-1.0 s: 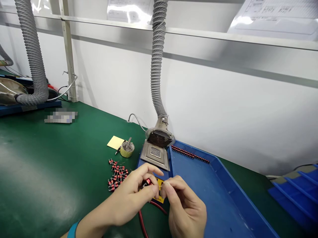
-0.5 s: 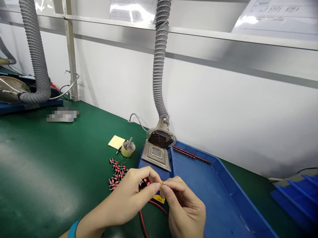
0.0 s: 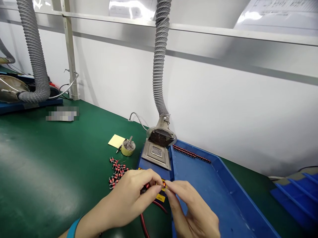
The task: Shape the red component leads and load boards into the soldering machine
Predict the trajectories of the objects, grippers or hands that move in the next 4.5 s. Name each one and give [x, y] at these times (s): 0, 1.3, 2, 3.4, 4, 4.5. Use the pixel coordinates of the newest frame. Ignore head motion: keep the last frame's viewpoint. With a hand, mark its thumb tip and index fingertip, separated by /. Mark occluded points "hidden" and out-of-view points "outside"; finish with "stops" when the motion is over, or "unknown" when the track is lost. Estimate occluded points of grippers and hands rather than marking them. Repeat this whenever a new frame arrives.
small red and black coil components: [146, 187] hidden [148, 191] [147, 191] [151, 176] [149, 185]
left hand: [159, 182]/[160, 192] [161, 187]/[163, 199] [159, 187]/[163, 197] [161, 189]/[161, 200] [158, 184]/[162, 163] [157, 173]/[161, 173]
right hand: [168, 192]/[164, 187] [176, 185]/[170, 206] [168, 192]/[167, 192] [167, 195]/[166, 190] [171, 183]/[169, 190] [152, 179]/[153, 173]

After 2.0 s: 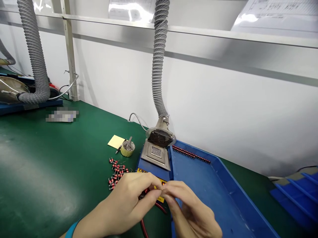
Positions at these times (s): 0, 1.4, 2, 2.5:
small red and black coil components: [147, 191] [145, 191] [149, 176] [148, 185]
left hand: [157, 187]/[162, 197] [160, 189]/[160, 200] [157, 184]/[160, 164] [156, 173]/[160, 173]
right hand: [167, 192]/[165, 192] [165, 194]/[164, 190] [169, 183]/[167, 190] [151, 179]/[152, 173]

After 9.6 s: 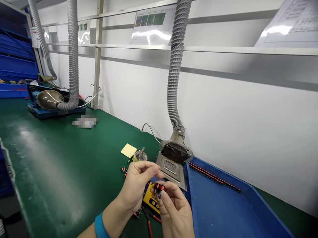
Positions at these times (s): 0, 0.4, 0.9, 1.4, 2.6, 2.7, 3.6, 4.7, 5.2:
small red and black coil components: [159, 188] [169, 185] [170, 207] [171, 204] [157, 190] [157, 190] hidden [162, 202] hidden
left hand: [159, 162]/[160, 168] [176, 191]/[179, 172] [179, 221]/[184, 187] [178, 211]/[182, 185] [175, 194]/[173, 205] [175, 193]/[173, 203] [174, 196]/[177, 207] [175, 201]/[179, 213] [174, 200]/[179, 213]
right hand: [161, 187]/[162, 185] [175, 185]/[174, 181] [196, 195]/[194, 209] [178, 198]/[173, 204] [173, 195]/[173, 202] [175, 196]/[174, 204] [179, 208]/[175, 200] [183, 210]/[179, 209] [183, 209]/[179, 207]

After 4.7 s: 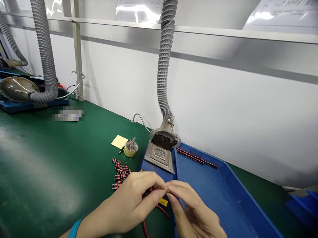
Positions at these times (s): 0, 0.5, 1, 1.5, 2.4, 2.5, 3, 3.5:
small red and black coil components: [151, 190] hidden hidden hidden [146, 184] [147, 177] [153, 182] [142, 181]
left hand: [163, 187]/[166, 198] [162, 187]/[167, 198] [163, 187]/[167, 198] [162, 188]/[166, 199] [160, 183]/[159, 194] [159, 182]/[164, 177] [161, 176]/[163, 170] [133, 145]/[132, 150]
right hand: [170, 195]/[167, 195] [171, 193]/[166, 193] [170, 192]/[165, 194] [169, 191]/[164, 193] [193, 188]/[192, 194] [178, 185]/[177, 194] [156, 180]/[157, 173] [145, 181]/[145, 178]

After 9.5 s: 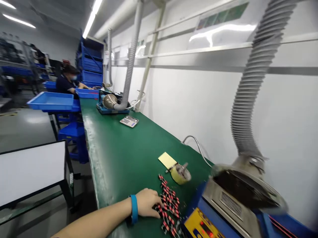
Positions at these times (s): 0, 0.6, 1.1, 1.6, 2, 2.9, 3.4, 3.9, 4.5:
small red and black coil components: hidden [227, 219] [215, 209] [236, 222] outside [233, 236] [219, 222] [216, 218] [216, 217]
left hand: [160, 222]/[162, 210] outside/[246, 226] [213, 176]/[208, 180] outside/[249, 207] outside/[258, 225] outside [244, 237]/outside [245, 231]/outside [243, 231]/outside

